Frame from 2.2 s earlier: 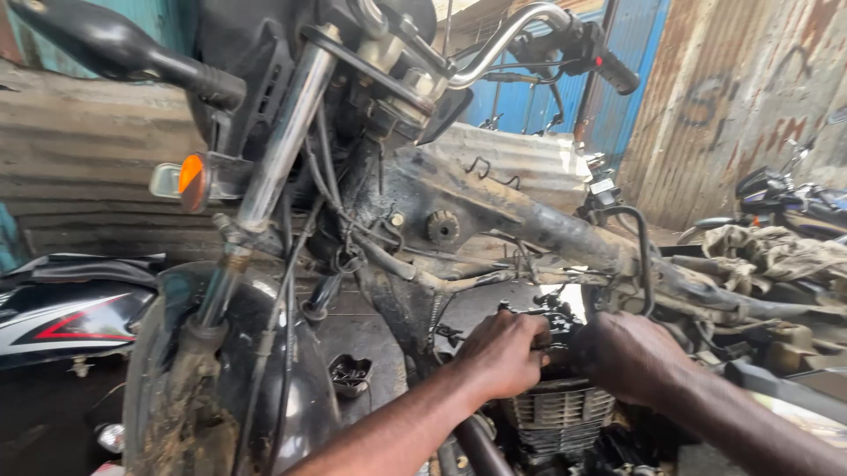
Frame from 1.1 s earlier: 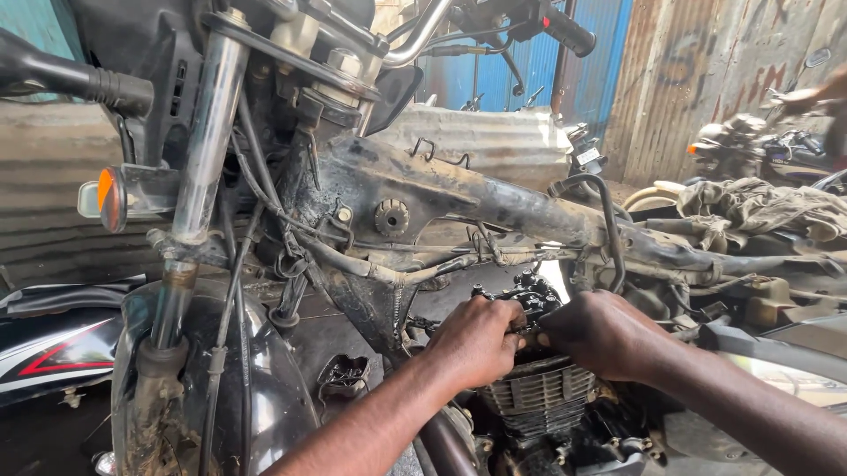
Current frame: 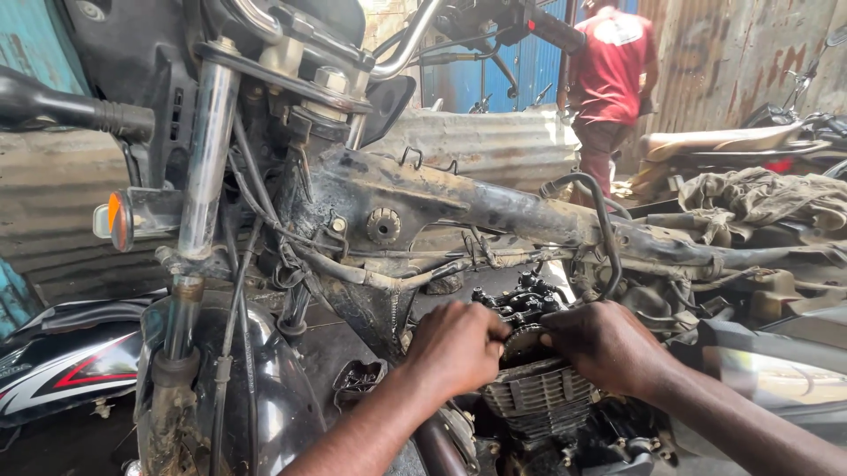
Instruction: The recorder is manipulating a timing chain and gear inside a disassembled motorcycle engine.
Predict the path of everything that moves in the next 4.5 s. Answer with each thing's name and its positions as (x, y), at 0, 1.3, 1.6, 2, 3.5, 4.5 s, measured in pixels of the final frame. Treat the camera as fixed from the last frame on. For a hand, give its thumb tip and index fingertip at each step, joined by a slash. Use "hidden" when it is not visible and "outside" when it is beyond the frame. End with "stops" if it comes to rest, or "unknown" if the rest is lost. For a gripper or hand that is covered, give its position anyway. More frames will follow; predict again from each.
left hand: (488, 349)/(502, 334) (505, 353)/(494, 345) (500, 349)/(495, 345) (510, 352)/(496, 351) (511, 349)/(505, 337) (515, 347)/(504, 333)
right hand: (543, 343)/(541, 330) (545, 348)/(525, 337) (533, 338)/(530, 329) (552, 355)/(522, 341) (555, 343)/(538, 337) (561, 355)/(527, 332)

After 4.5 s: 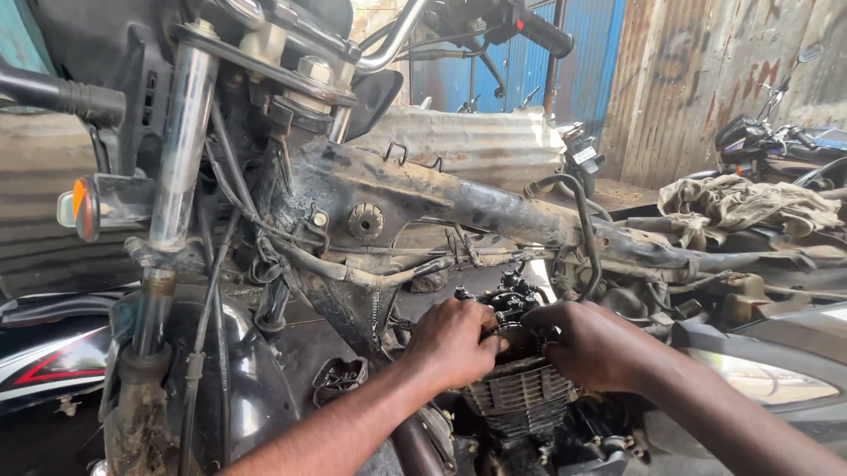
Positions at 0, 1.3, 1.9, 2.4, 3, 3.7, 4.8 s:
left hand: (503, 346)/(492, 331) (506, 347)/(493, 335) (506, 352)/(490, 334) (497, 351)/(483, 347) (498, 347)/(487, 336) stops
right hand: (548, 353)/(515, 331) (543, 348)/(521, 336) (532, 345)/(524, 329) (526, 340)/(522, 322) (521, 333)/(521, 318) (523, 348)/(511, 331) unknown

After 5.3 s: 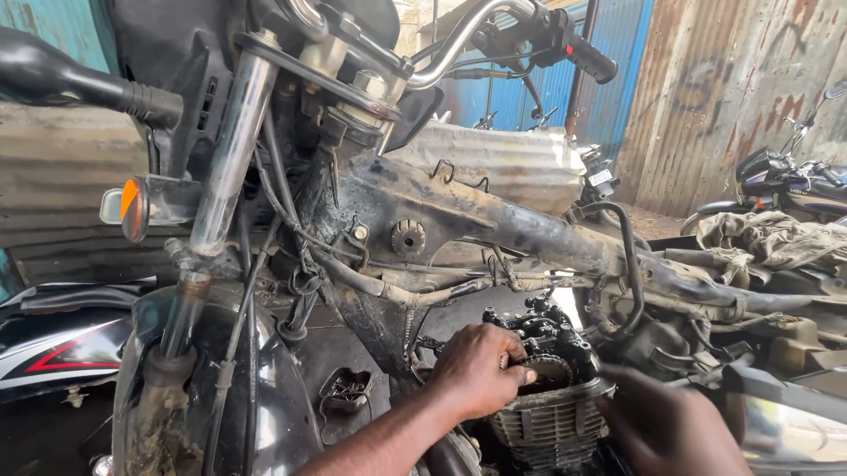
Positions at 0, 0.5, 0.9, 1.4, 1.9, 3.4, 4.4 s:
left hand: (533, 378)/(519, 362) (530, 381)/(518, 368) (523, 381)/(516, 369) (502, 382)/(499, 376) (523, 372)/(517, 359) (535, 368)/(526, 358) (527, 379)/(518, 372)
right hand: (609, 417)/(601, 383) (570, 377)/(565, 379) (582, 384)/(556, 375) (589, 381)/(565, 376) (559, 375)/(563, 369) (569, 382)/(556, 374) (570, 377)/(549, 361)

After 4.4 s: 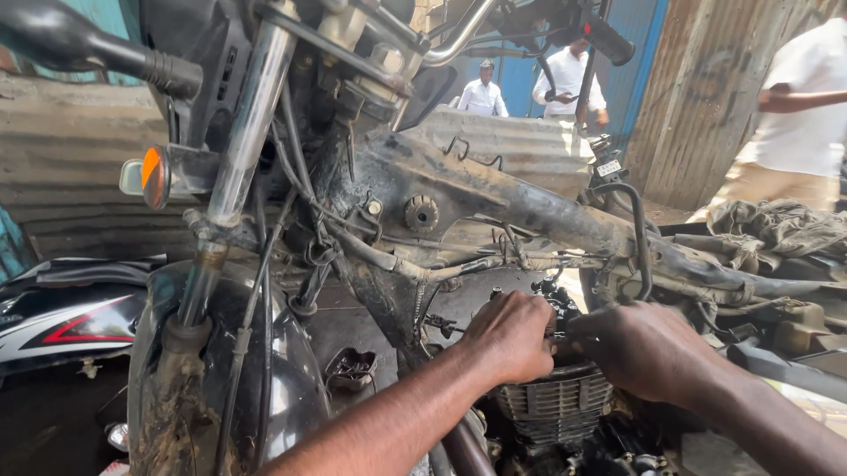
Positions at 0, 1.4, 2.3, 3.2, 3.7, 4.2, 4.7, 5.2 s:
right hand: (584, 352)/(563, 337) (568, 346)/(564, 334) (589, 355)/(559, 333) (614, 368)/(575, 333) (575, 352)/(556, 338) (591, 350)/(584, 349) (587, 345)/(576, 345) (592, 346)/(578, 346)

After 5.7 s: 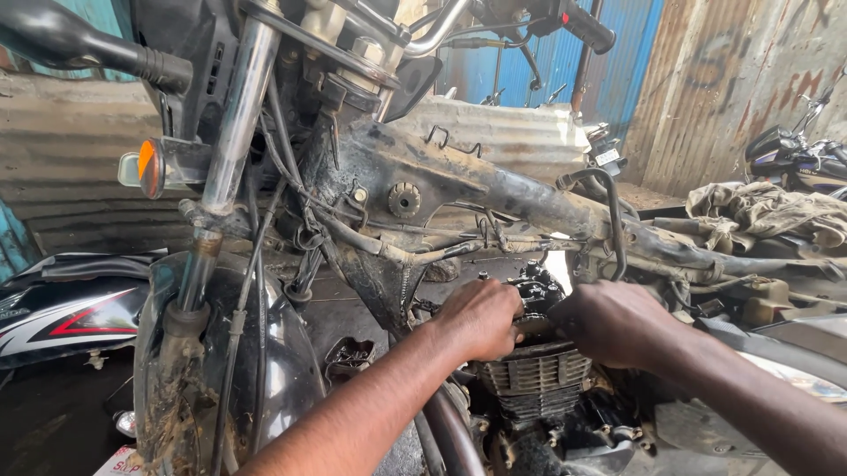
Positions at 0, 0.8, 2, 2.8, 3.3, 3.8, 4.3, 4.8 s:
left hand: (515, 343)/(504, 331) (520, 343)/(513, 324) (525, 339)/(512, 331) (513, 325)/(496, 329) (509, 335)/(505, 325) (516, 345)/(519, 324) (508, 339)/(503, 333) (515, 336)/(506, 329)
right hand: (570, 328)/(560, 332) (557, 336)/(551, 322) (545, 332)/(538, 321) (548, 331)/(548, 325) (565, 333)/(563, 317) (562, 338)/(562, 328) (552, 336)/(551, 320) (563, 339)/(537, 321)

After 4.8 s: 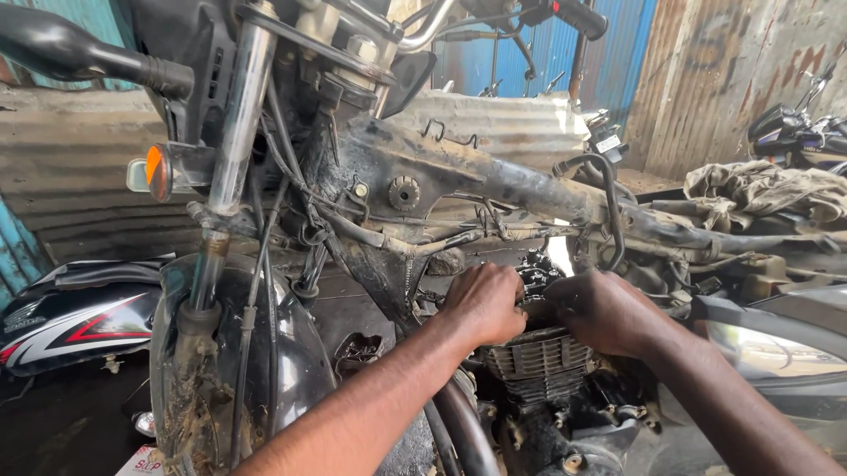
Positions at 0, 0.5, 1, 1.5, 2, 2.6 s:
round metal timing gear: (539, 315) (534, 310) (528, 307) (523, 307) (530, 304) (532, 306)
left hand: (516, 318)/(507, 312) (517, 311)/(506, 306) (514, 308)/(508, 292) (509, 316)/(502, 301) (513, 312)/(509, 293) (517, 310)/(509, 291)
right hand: (562, 318)/(537, 302) (546, 315)/(535, 300) (544, 310)/(535, 292) (542, 307)/(536, 289) (565, 307)/(541, 286) (630, 390)/(607, 381)

